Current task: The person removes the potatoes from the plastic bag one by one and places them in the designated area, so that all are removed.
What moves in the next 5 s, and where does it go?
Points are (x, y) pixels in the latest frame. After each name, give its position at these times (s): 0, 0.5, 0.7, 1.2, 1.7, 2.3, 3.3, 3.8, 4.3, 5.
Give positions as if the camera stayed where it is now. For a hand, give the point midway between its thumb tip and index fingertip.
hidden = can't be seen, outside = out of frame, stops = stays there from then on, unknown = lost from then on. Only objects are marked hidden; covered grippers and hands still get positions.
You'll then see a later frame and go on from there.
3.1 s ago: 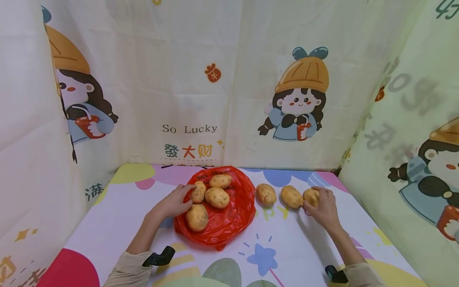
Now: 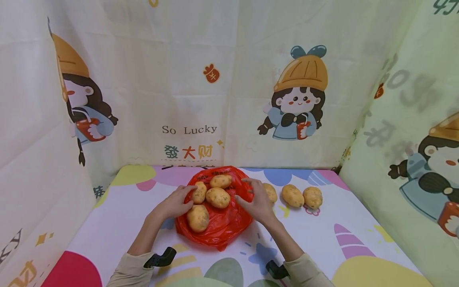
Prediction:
large oval potato: (218, 198) (218, 198) (218, 198) (218, 198) (217, 197) (217, 196) (218, 198) (220, 198) (224, 200) (235, 207)
right hand: (239, 190) (231, 193) (226, 196) (221, 199) (217, 199) (215, 199) (216, 199) (220, 199) (223, 201) (235, 210)

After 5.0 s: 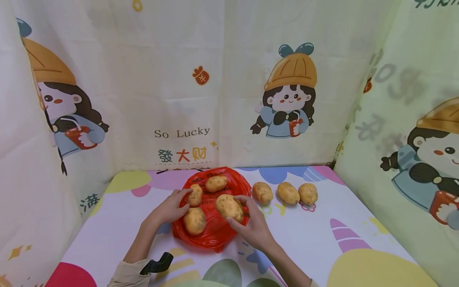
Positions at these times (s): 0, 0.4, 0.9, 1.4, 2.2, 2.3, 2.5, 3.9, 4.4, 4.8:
large oval potato: (229, 208) (235, 214) (246, 215) (256, 215) (268, 217) stops
right hand: (230, 210) (236, 215) (247, 217) (258, 218) (270, 219) (271, 219) (272, 220) (271, 218) (267, 211) (257, 208)

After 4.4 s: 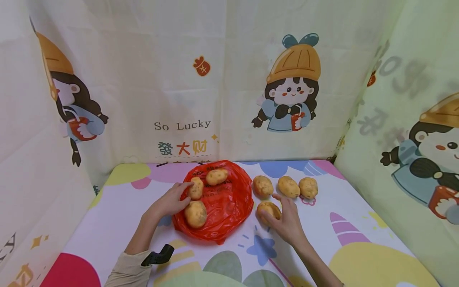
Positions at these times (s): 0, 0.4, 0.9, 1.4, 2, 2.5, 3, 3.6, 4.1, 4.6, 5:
plump yellow potato: (195, 214) (195, 214) (195, 214) (195, 214) (195, 214) (195, 214) (195, 214) (195, 213) (196, 213) (201, 211) (208, 210)
right hand: (268, 205) (257, 202) (240, 199) (223, 198) (206, 205) (196, 211) (192, 214) (191, 214) (193, 214) (198, 212) (205, 211)

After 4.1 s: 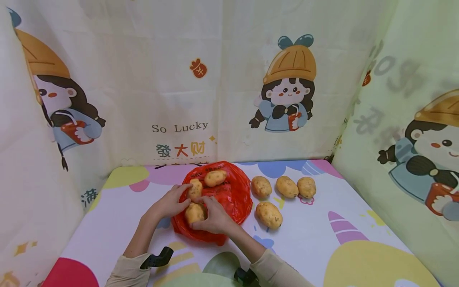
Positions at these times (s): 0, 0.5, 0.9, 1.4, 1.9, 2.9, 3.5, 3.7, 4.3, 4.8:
plump yellow potato: (194, 214) (200, 212) (207, 212) (217, 211) (229, 208) (256, 201) (271, 199) (276, 200) (287, 204) (292, 208)
right hand: (192, 216) (196, 213) (203, 212) (214, 211) (227, 209) (256, 202) (272, 199) (276, 200) (288, 203) (292, 209)

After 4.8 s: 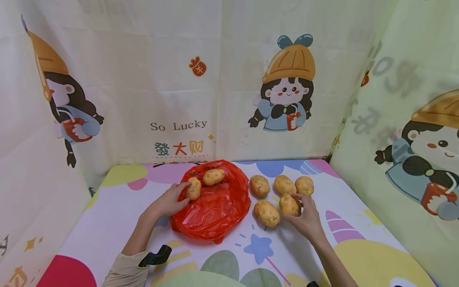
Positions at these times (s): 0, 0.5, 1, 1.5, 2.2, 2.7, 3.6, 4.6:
right hand: (290, 208) (291, 212) (290, 212) (290, 209) (278, 200) (261, 196) (229, 189) (219, 181)

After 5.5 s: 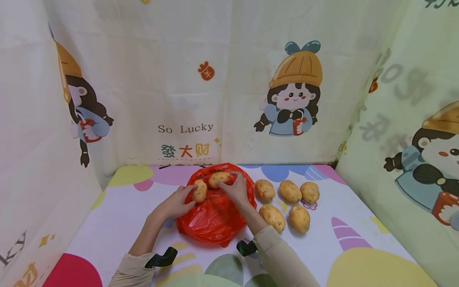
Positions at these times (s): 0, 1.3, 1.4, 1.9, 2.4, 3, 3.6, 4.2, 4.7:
small oblong potato: (219, 179) (219, 179) (220, 179) (220, 180) (220, 180) (223, 179) (226, 181) (227, 184) (230, 188)
right hand: (224, 179) (220, 177) (220, 177) (220, 177) (220, 178) (224, 178) (228, 180) (230, 184) (232, 189)

